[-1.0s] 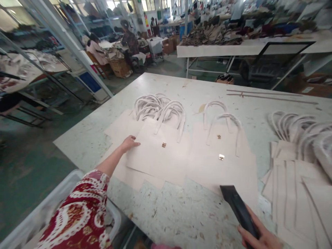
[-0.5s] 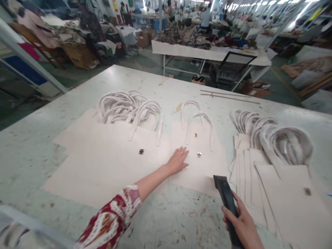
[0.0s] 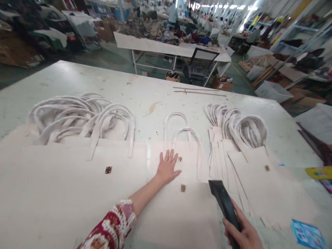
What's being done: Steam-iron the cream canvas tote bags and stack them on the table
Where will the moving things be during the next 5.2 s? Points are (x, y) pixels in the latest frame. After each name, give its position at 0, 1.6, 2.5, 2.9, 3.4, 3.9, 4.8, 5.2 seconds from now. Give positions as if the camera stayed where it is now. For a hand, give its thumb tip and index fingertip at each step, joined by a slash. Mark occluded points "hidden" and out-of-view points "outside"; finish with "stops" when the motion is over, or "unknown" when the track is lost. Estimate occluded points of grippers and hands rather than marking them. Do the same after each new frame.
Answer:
black handheld tool with hose: hidden (188, 230) (285, 241) outside (253, 233) outside outside (154, 206)
cream tote panel with silver clasp: (183, 199) outside outside outside (147, 239) (99, 174) (98, 186) (102, 171)
cream tote panel with gold clasp: (179, 156) (179, 156) (180, 195) (177, 216) (158, 176) hidden hidden hidden
left hand: (181, 170)/(179, 154) outside (190, 215)/(189, 219) outside (136, 166)/(140, 161) (119, 151)/(116, 134) (133, 234)/(139, 214) (118, 206)/(121, 188)

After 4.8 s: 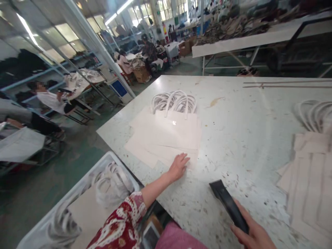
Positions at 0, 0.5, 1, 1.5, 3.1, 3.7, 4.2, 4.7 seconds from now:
black handheld tool with hose: (229, 205) (202, 156) (265, 194) (162, 161) hidden hidden hidden outside
cream tote panel with silver clasp: (174, 131) (180, 132) (170, 125) stops
stack of cream tote panels: (314, 183) (314, 183) (314, 183) (314, 183) (314, 183) outside outside outside
left hand: (185, 167)/(190, 159) (179, 150)/(182, 142) (182, 159)/(184, 149) (145, 136)/(143, 127) (274, 183)/(284, 174) outside outside outside
right hand: (235, 223)/(232, 199) (199, 165)/(207, 154) (249, 195)/(259, 188) (157, 167)/(163, 156) unknown

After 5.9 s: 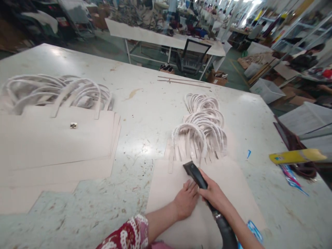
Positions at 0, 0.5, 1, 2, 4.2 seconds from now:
black handheld tool with hose: (198, 179) (160, 168) (173, 182) (205, 234) hidden
cream tote panel with gold clasp: (189, 201) (189, 201) (189, 201) (167, 197) (145, 207)
right hand: (202, 195)/(199, 171) (161, 178)/(156, 161) (171, 193)/(174, 170) outside/(213, 231) unknown

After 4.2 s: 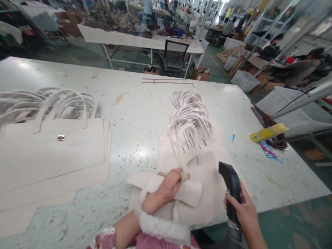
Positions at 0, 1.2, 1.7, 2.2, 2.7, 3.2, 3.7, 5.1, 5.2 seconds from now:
black handheld tool with hose: hidden (180, 186) (156, 187) (195, 180) (181, 169) (170, 172) (209, 156) (213, 185) (214, 189)
cream tote panel with gold clasp: (145, 197) (140, 210) (140, 209) (140, 205) (140, 205) (139, 202) hidden hidden hidden
cream tote panel with gold clasp: (184, 185) (178, 189) (186, 191) (179, 187) (184, 191) (181, 189) (179, 184) hidden hidden
cream tote panel with gold clasp: hidden (196, 169) (196, 169) (196, 169) (196, 169) (196, 169) (195, 165) (191, 185) (192, 184)
left hand: (176, 181)/(180, 180) (165, 202)/(167, 183) (167, 207)/(171, 197) unknown

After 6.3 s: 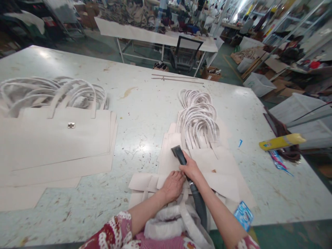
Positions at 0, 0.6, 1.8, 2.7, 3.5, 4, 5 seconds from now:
black handheld tool with hose: (182, 160) (201, 173) (239, 155) (225, 191) (211, 170) (204, 158) (178, 151)
cream tote panel with gold clasp: (210, 166) (198, 174) (208, 180) hidden hidden hidden hidden
cream tote panel with gold clasp: hidden hidden (210, 164) (199, 188) hidden hidden hidden
left hand: (183, 183)/(185, 179) (184, 176)/(185, 175) (198, 162)/(197, 162) (190, 194)/(196, 187) unknown
right hand: (182, 168)/(183, 151) (198, 181)/(201, 164) (237, 154)/(239, 148) (235, 209)/(226, 182) unknown

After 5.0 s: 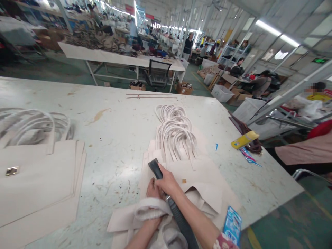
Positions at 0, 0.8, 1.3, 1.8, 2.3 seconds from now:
black handheld tool with hose: (158, 174) (192, 172) (209, 170) (231, 186) (214, 214)
cream tote panel with gold clasp: (184, 181) (188, 177) (189, 202) hidden hidden
cream tote panel with gold clasp: hidden hidden (195, 179) (190, 190) (186, 201)

